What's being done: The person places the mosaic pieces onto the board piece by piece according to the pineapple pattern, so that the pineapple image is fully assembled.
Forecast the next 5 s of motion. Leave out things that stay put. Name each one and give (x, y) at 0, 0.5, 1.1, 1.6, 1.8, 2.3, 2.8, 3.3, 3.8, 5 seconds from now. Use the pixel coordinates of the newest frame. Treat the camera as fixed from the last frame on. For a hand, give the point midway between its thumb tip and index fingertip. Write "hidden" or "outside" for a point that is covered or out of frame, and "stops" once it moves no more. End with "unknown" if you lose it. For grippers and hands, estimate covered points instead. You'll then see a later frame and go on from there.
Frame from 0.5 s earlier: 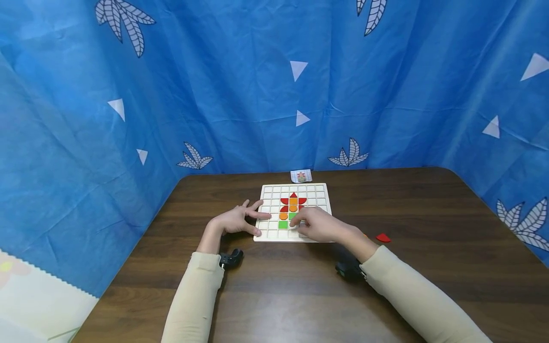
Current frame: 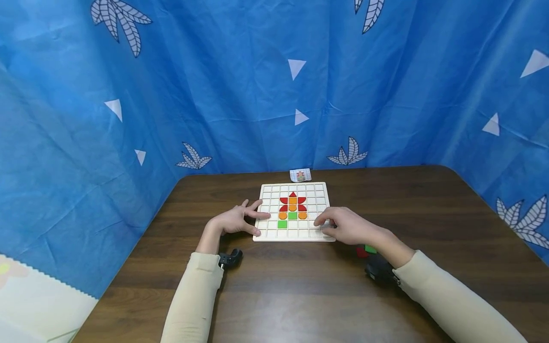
orange round tile: hidden hidden (362, 236) (362, 236) (360, 231) (338, 223) (312, 221) (296, 223) stops
right hand: (319, 232) (348, 234) (363, 243) (362, 239) (358, 235) (336, 227) (309, 225) (293, 227) (292, 227) (334, 235)

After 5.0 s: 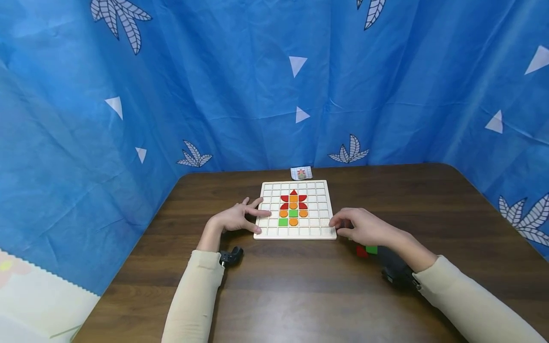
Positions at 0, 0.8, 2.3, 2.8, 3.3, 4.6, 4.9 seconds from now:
green square tile: (371, 250) (370, 247) (360, 238) (336, 229) (314, 224) (304, 221) (304, 221)
right hand: (335, 233) (367, 247) (361, 241) (337, 232) (316, 227) (314, 223) (326, 224)

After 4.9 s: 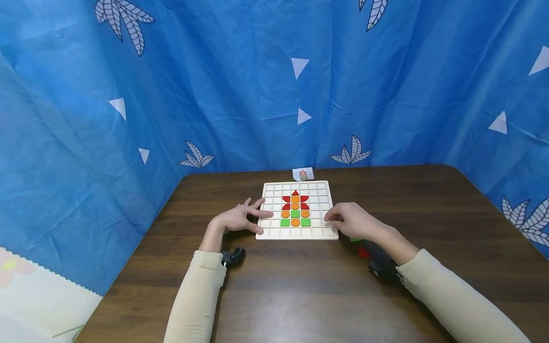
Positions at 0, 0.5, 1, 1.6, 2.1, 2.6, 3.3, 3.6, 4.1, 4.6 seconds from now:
red quarter-circle tile: hidden hidden hidden (385, 236) (381, 234) (353, 225) (308, 227) (295, 229) (285, 230) (286, 231)
right hand: (328, 225) (347, 232) (366, 237) (386, 240) (382, 238) (355, 229) (308, 232) (293, 232) (285, 233) (286, 235)

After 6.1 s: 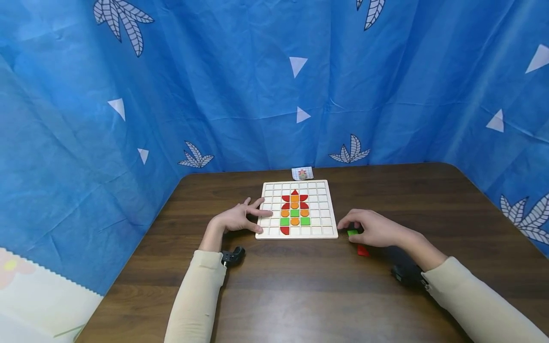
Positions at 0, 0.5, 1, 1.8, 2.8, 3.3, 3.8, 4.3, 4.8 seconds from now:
green square tile: (353, 233) (353, 234) (353, 234) (334, 223) (297, 230) stops
right hand: (344, 237) (355, 238) (356, 238) (337, 226) (301, 232) (299, 231) (313, 232) (341, 239) (361, 256)

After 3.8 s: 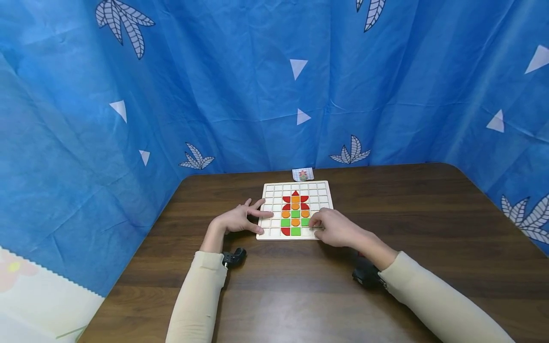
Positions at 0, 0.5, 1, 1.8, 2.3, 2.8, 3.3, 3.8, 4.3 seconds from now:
red quarter-circle tile: (364, 252) (364, 252) (364, 251) (361, 249) (358, 245) (339, 231) (318, 224) (306, 229) (306, 230)
right hand: (313, 233) (342, 240) (362, 256) (360, 256) (358, 252) (337, 238) (315, 231) (303, 234) (302, 235)

